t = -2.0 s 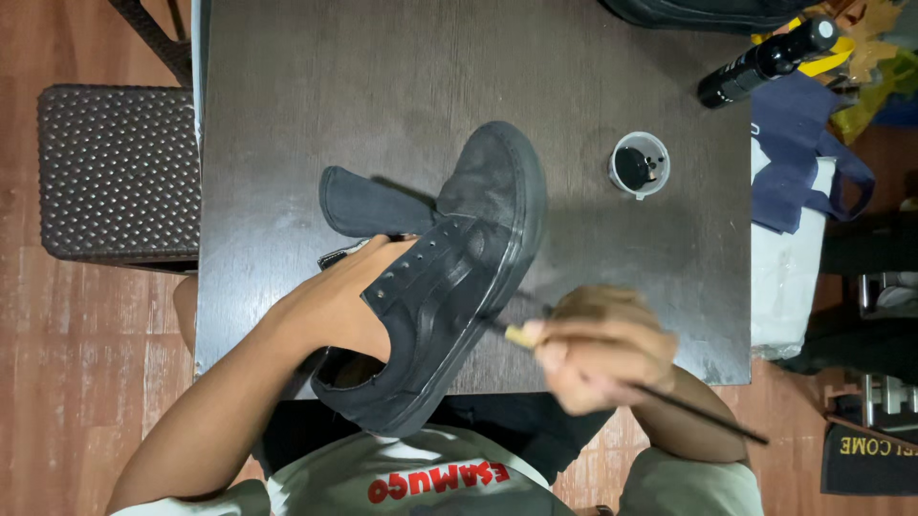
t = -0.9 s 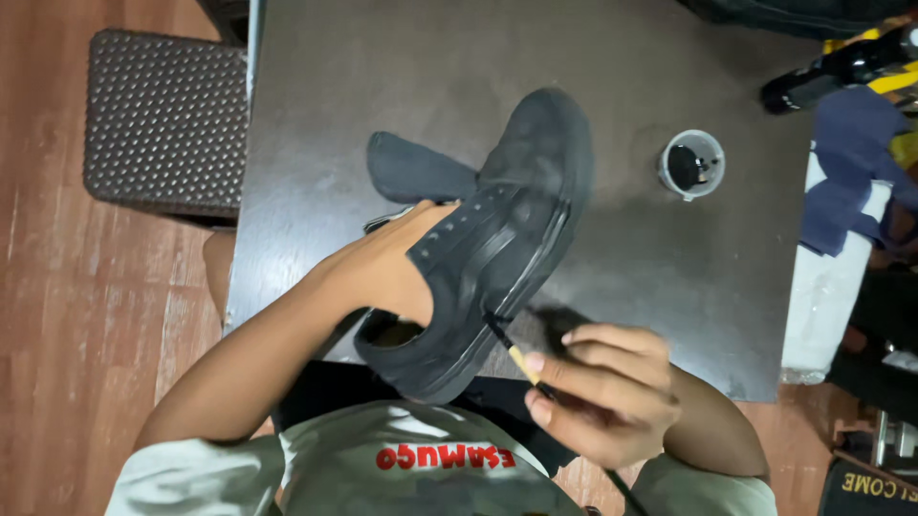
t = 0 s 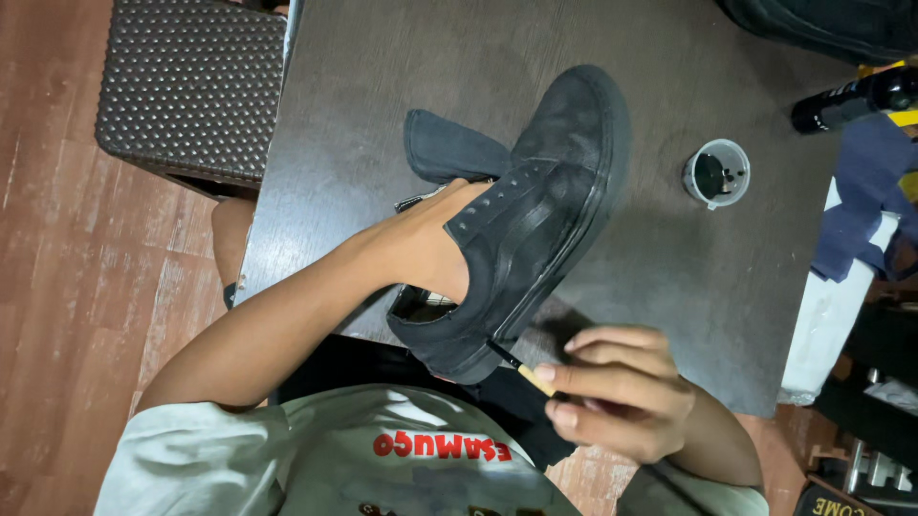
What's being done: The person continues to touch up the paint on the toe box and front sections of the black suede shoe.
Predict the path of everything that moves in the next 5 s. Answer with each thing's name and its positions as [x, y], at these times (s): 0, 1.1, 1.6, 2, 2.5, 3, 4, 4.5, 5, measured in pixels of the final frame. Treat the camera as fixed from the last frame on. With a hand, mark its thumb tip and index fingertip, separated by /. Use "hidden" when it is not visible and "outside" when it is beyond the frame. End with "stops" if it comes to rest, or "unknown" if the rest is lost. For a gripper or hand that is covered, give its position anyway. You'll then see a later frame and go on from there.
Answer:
black suede shoe: [526, 229] [514, 231] [494, 230] [483, 240] [506, 260] stops
thin black paintbrush: [602, 423] [914, 214] [842, 157] [866, 162] [852, 262] [761, 325] [683, 351] [703, 327] [704, 344]
left hand: [493, 287]/[489, 238] [450, 278]/[490, 216] [462, 278]/[460, 242] [466, 304]/[480, 229] [459, 321]/[488, 268] [458, 329]/[488, 270] [469, 332]/[493, 277] [474, 331]/[497, 277] [470, 329]/[489, 273]
right hand: [558, 400]/[567, 398] [878, 175]/[890, 185] [783, 150]/[796, 151] [819, 154]/[830, 154] [836, 240]/[872, 257] [679, 300]/[701, 299] [609, 339]/[599, 376] [616, 299]/[628, 330] [629, 309]/[631, 350]

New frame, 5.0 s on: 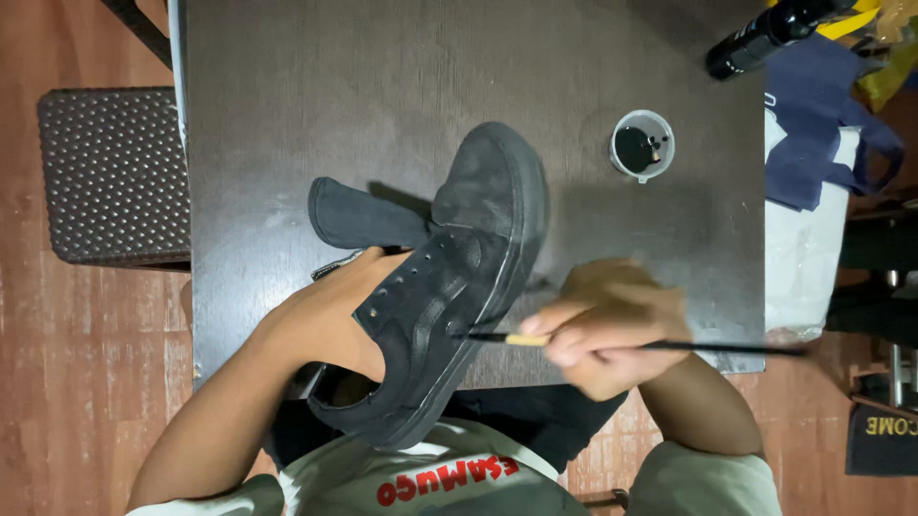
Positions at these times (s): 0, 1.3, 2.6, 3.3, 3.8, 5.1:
thin black paintbrush: [631, 344] [650, 337] [639, 347] [683, 306] [649, 312] [655, 293]
right hand: [551, 325]/[565, 364] [556, 320]/[554, 330] [552, 313]/[561, 342] [589, 301]/[589, 311] [568, 315]/[580, 331] [562, 285]/[562, 276]

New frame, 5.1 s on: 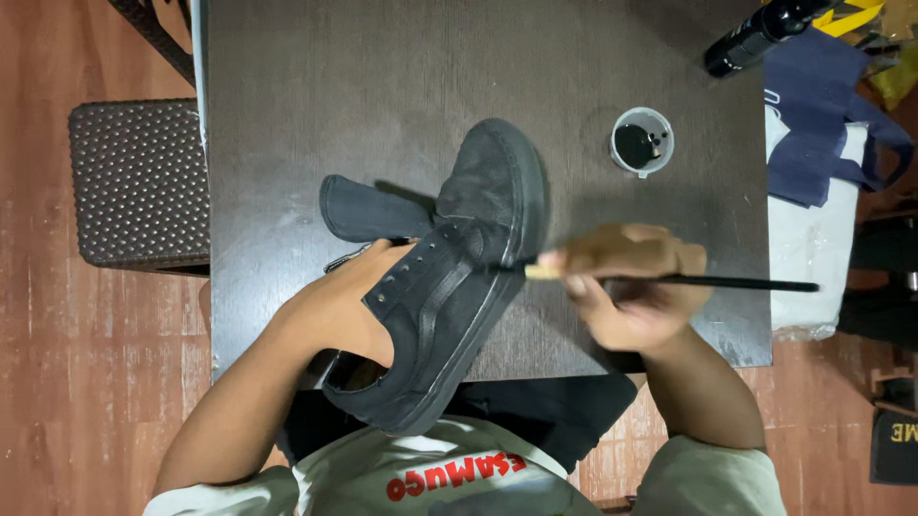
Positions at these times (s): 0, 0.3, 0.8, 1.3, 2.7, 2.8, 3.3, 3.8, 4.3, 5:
thin black paintbrush: [648, 278] [653, 277] [614, 349] [632, 276] [596, 393] [579, 421] [638, 322] [773, 165] [762, 107] [781, 107]
left hand: [430, 358]/[442, 296] [432, 359]/[442, 295] [440, 338]/[432, 298] [427, 353]/[434, 300] [429, 355]/[440, 289] [429, 356]/[441, 289] [423, 362]/[444, 289] [404, 348]/[436, 285] [418, 349]/[429, 300] [419, 380]/[439, 270]
right hand: [559, 272]/[559, 263] [561, 262]/[563, 257] [533, 299]/[541, 308] [549, 270]/[558, 275] [527, 344]/[525, 356] [509, 379]/[507, 389] [613, 284]/[608, 290] [713, 143]/[730, 153] [705, 105]/[713, 105] [746, 99]/[753, 97]

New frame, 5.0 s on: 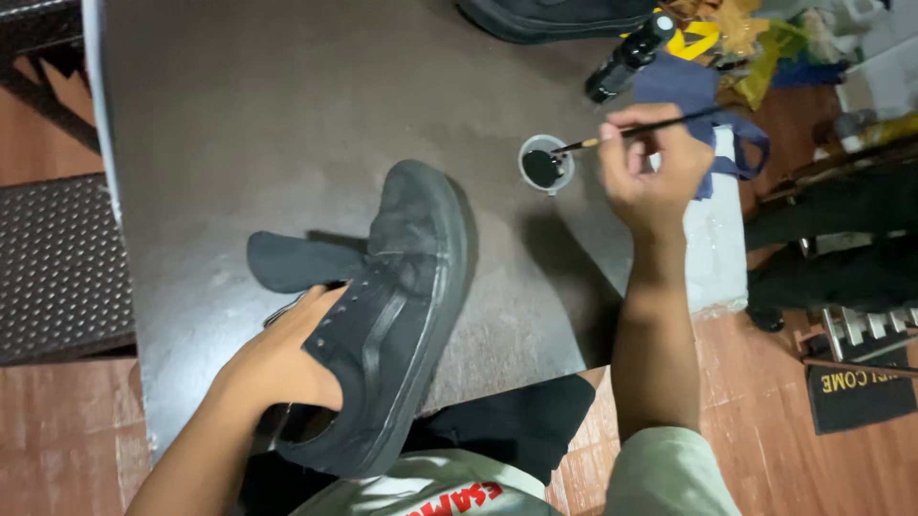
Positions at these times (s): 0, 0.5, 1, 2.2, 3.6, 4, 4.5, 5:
thin black paintbrush: [638, 129] [578, 264] [573, 280] [558, 353] [563, 317] [565, 332] [565, 282] [561, 281]
left hand: [373, 423]/[380, 312] [375, 409]/[376, 313] [374, 399]/[376, 319] [362, 398]/[373, 331] [363, 389]/[370, 334] [368, 388]/[373, 336] [369, 389]/[374, 343] [365, 382]/[370, 342]
right hand: [612, 126]/[616, 123] [524, 263]/[540, 256] [510, 279]/[524, 277] [492, 317]/[504, 330] [483, 290]/[514, 311] [466, 336]/[512, 332] [478, 293]/[512, 279] [476, 311]/[506, 302]

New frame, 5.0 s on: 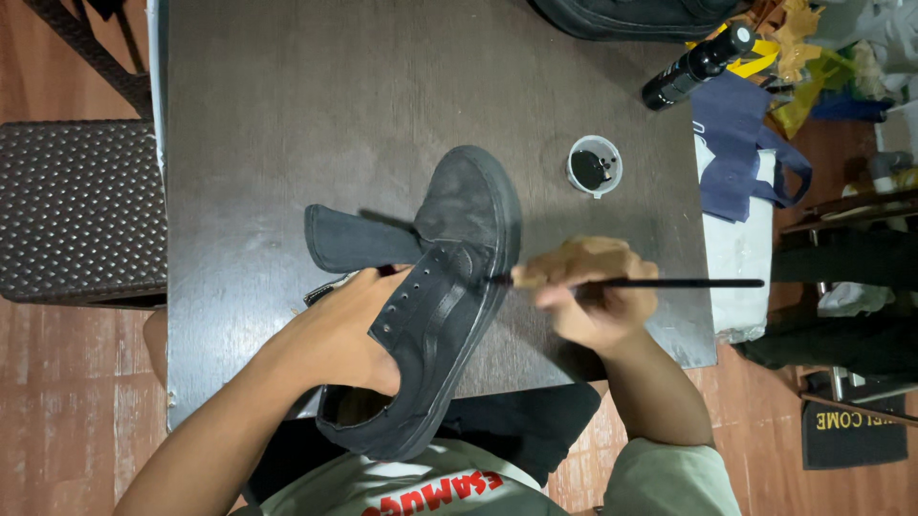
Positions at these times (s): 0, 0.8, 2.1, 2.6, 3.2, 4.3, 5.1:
thin black paintbrush: [622, 282] [623, 298] [622, 295] [621, 291] [620, 281] [617, 279] [602, 330]
left hand: [397, 359]/[405, 320] [396, 354]/[399, 322] [397, 346]/[392, 322] [397, 344]/[389, 323] [393, 345]/[382, 328] [394, 339]/[379, 326] [393, 330]/[376, 320]
right hand: [529, 302]/[558, 296] [530, 299]/[556, 294] [526, 293]/[548, 286] [523, 300]/[546, 296] [522, 290]/[547, 293] [526, 277]/[544, 270] [508, 339]/[522, 330]

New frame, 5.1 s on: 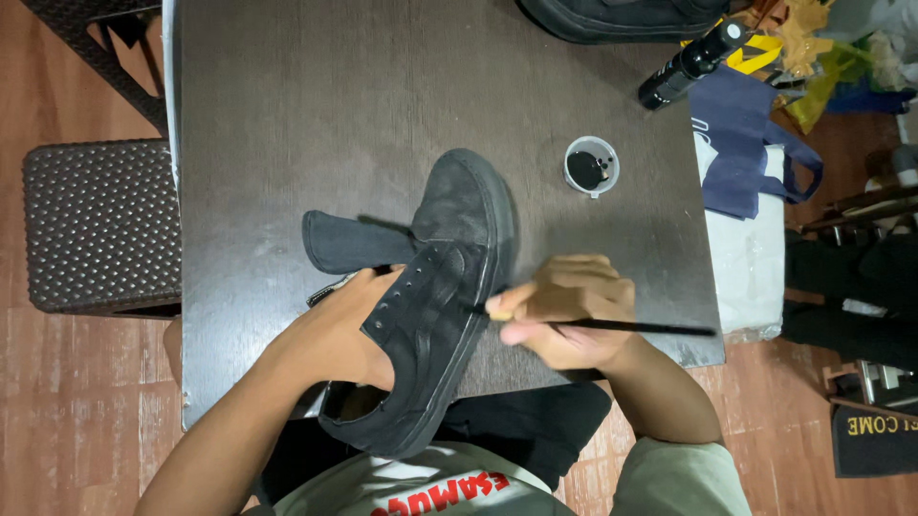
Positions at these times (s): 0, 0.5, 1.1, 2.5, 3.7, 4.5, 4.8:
black suede shoe: [435, 304] [433, 304] [427, 297] [366, 266] [391, 291] [375, 201] [388, 201]
thin black paintbrush: [588, 322] [599, 276] [649, 236] [606, 249] [555, 268] [547, 235] [534, 289]
left hand: [395, 332]/[379, 323] [391, 327]/[373, 321] [397, 312]/[376, 306] [365, 341]/[344, 281] [357, 343]/[365, 299] [401, 270]/[369, 257] [426, 276]/[408, 237]
right hand: [496, 333]/[511, 325] [505, 282]/[519, 277] [584, 233]/[592, 240] [580, 235]/[577, 215] [501, 256]/[501, 260] [510, 241]/[551, 236] [477, 298]/[517, 293]

